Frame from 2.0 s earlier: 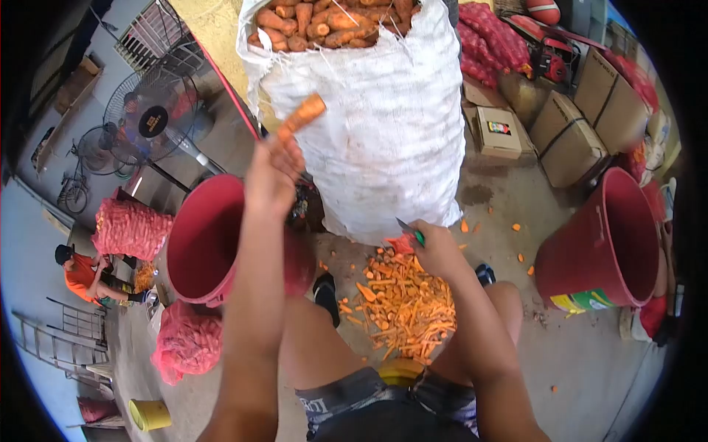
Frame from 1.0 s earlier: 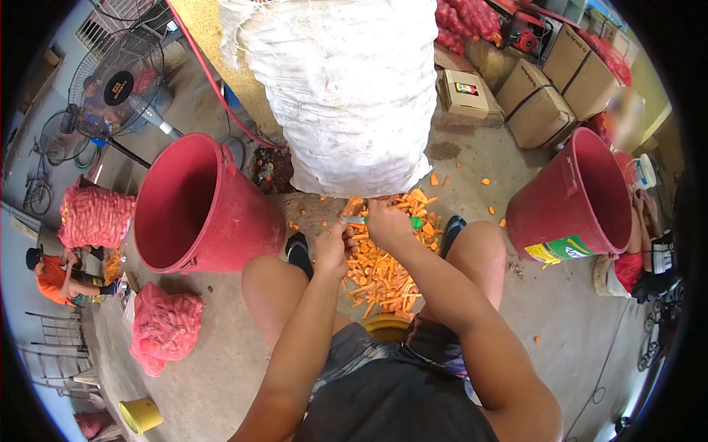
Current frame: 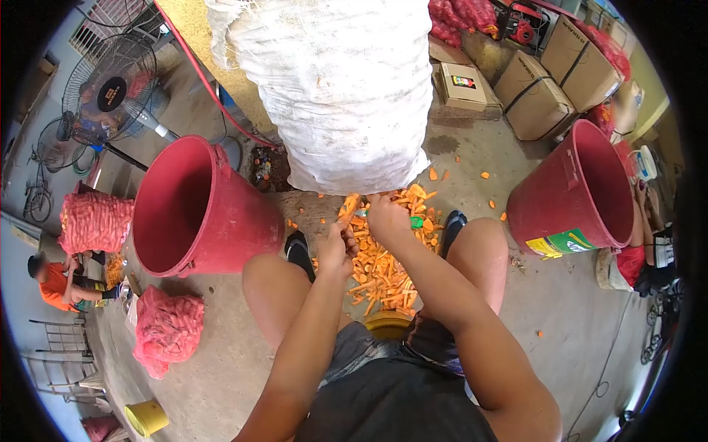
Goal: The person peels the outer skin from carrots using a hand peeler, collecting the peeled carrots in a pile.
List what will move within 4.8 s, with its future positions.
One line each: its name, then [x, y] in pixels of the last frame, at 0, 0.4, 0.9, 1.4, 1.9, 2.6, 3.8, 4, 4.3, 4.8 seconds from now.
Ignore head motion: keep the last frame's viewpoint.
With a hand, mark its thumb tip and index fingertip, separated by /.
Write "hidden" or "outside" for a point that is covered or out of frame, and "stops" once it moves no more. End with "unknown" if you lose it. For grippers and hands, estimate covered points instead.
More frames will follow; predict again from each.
small slender carrot: [347, 211] [350, 212] [339, 207] [339, 213] [347, 219] [348, 220] [347, 223] [339, 222] [338, 221] [352, 211]
green-handled knife: [371, 214] [400, 217] [357, 219] [399, 209] [363, 220] [360, 222] [381, 216] [380, 218] [398, 180] [368, 209]
orange hand peeler: hidden hidden hidden [406, 238] [391, 237] [363, 236] [389, 245] [382, 241] [385, 196] [366, 225]
left hand: [340, 222]/[346, 227] [343, 224]/[348, 230] [337, 221]/[329, 226] [336, 231]/[327, 232] [346, 232]/[336, 228] [349, 239]/[340, 229] [355, 226]/[346, 216] [339, 215]/[334, 201] [331, 205]/[336, 196] [359, 212]/[346, 213]
right hand: [376, 212]/[381, 204] [385, 215]/[388, 210] [367, 225]/[368, 217] [400, 220]/[402, 218] [372, 229]/[371, 220] [367, 226]/[368, 221] [386, 232]/[383, 224] [385, 236]/[376, 222] [390, 203]/[388, 181] [373, 213]/[369, 205]

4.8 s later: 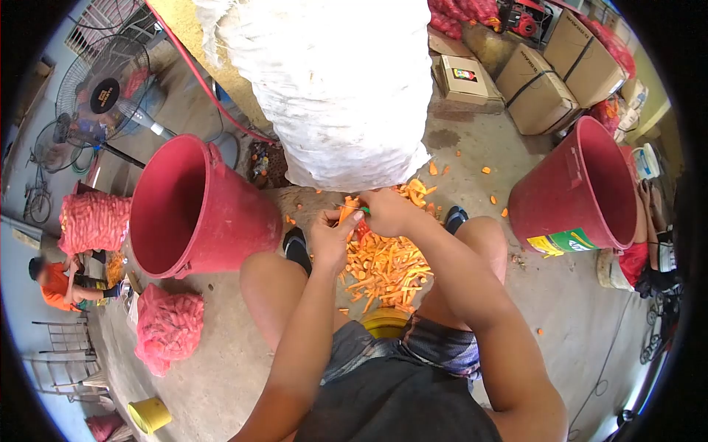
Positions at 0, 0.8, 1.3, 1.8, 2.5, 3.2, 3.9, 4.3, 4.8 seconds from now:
green-handled knife: [364, 209] [404, 182] [402, 173] [395, 181] [394, 177] [393, 173] [393, 177] [403, 164] [407, 160]
orange hand peeler: [362, 225] [393, 201] [380, 191] [373, 202] [371, 196] [371, 190] [374, 195] [377, 177] [381, 174]
left hand: [355, 212]/[342, 213] [353, 239]/[343, 200] [356, 232]/[348, 200] [362, 246]/[350, 201] [354, 232]/[343, 195] [341, 225]/[345, 191] [354, 231]/[340, 195] [329, 227]/[342, 195] [312, 221]/[342, 195]
right hand: [369, 214]/[365, 205] [404, 197]/[396, 190] [379, 200]/[384, 178] [374, 208]/[372, 186] [370, 203]/[372, 181] [369, 194]/[374, 173] [371, 205]/[373, 181] [376, 185]/[382, 165] [387, 179]/[394, 161]

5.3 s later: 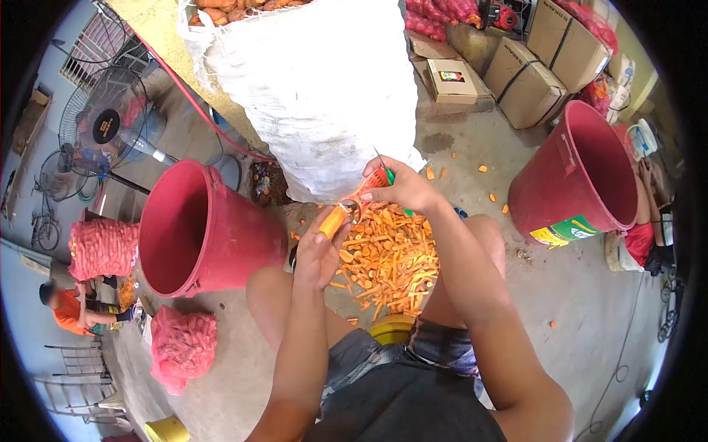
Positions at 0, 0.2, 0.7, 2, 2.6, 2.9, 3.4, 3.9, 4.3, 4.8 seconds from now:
small slender carrot: [332, 223] [335, 227] [327, 218] [181, 223] hidden hidden hidden hidden hidden hidden
thick tapered carrot: hidden hidden hidden hidden hidden outside [231, 68] [341, 205] [342, 216] [332, 220]
green-handled knife: [388, 173] [394, 167] [394, 167] [379, 215] [373, 205] [373, 193] [382, 187] [367, 199] [382, 202] [373, 191]
orange hand peeler: [366, 190] [375, 183] [375, 181] [387, 230] [381, 216] [380, 203] [381, 201] [361, 214] [389, 228] [355, 206]
left hand: [317, 232]/[331, 207] [326, 237]/[341, 210] [302, 222]/[331, 204] [164, 223]/[182, 201] [229, 5]/[228, 0] [223, 6]/outside [209, 58]/[235, 49] [349, 208]/[344, 211] [347, 220]/[349, 210] [321, 205]/[327, 191]
right hand: [365, 196]/[367, 177] [374, 190]/[378, 172] [379, 186]/[384, 168] [398, 219]/[388, 214] [393, 207]/[381, 205] [389, 196]/[379, 193] [390, 190]/[380, 186] [370, 206]/[366, 199] [390, 218]/[383, 212] [355, 216]/[358, 195]

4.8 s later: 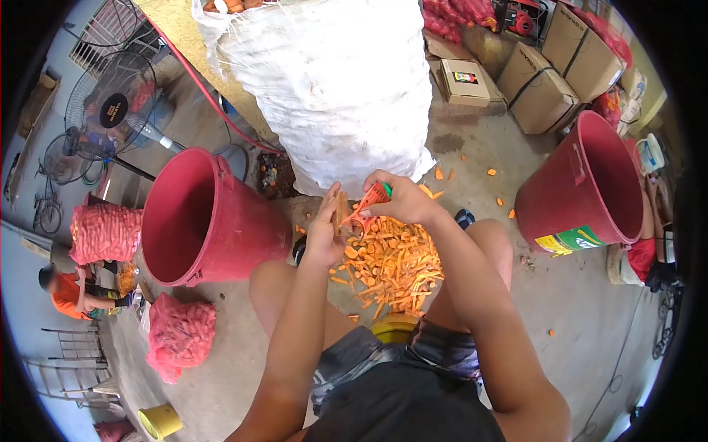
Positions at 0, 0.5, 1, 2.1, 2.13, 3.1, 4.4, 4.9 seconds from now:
thick tapered carrot: [342, 215] [351, 226] [342, 220] [349, 233] [347, 231] [349, 230] stops
green-handled knife: [386, 189] [399, 170] [379, 190] [399, 169] [399, 168] [386, 187] [380, 196] [380, 201]
orange hand peeler: [367, 203] [378, 185] [363, 206] [380, 186] [380, 186] [367, 206] [364, 217] [364, 220]
left hand: [332, 200]/[338, 186] [345, 209]/[357, 199] [333, 205]/[344, 194] [346, 213]/[363, 216] [345, 211]/[361, 214] [343, 209]/[359, 213] [341, 204]/[359, 202] [341, 204]/[358, 204]
right hand: [367, 214]/[370, 192] [378, 189]/[382, 174] [363, 214]/[365, 188] [381, 192]/[390, 175] [380, 192]/[388, 174] [370, 213]/[371, 186] [368, 222]/[366, 195] [367, 221]/[365, 194]

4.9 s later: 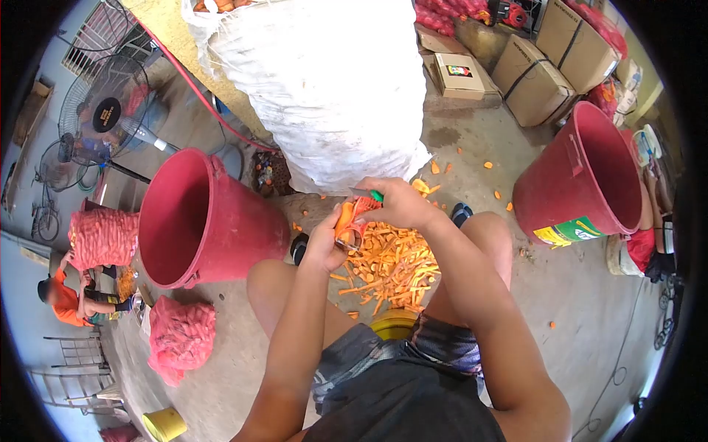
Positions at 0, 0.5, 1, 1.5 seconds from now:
green-handled knife: [375, 196] [375, 194] [385, 178] [394, 167]
orange hand peeler: [360, 215] [360, 213] [367, 195] [377, 184]
right hand: [362, 216]/[360, 189] [363, 218]/[363, 191] [369, 200]/[374, 177] [378, 187]/[384, 166]

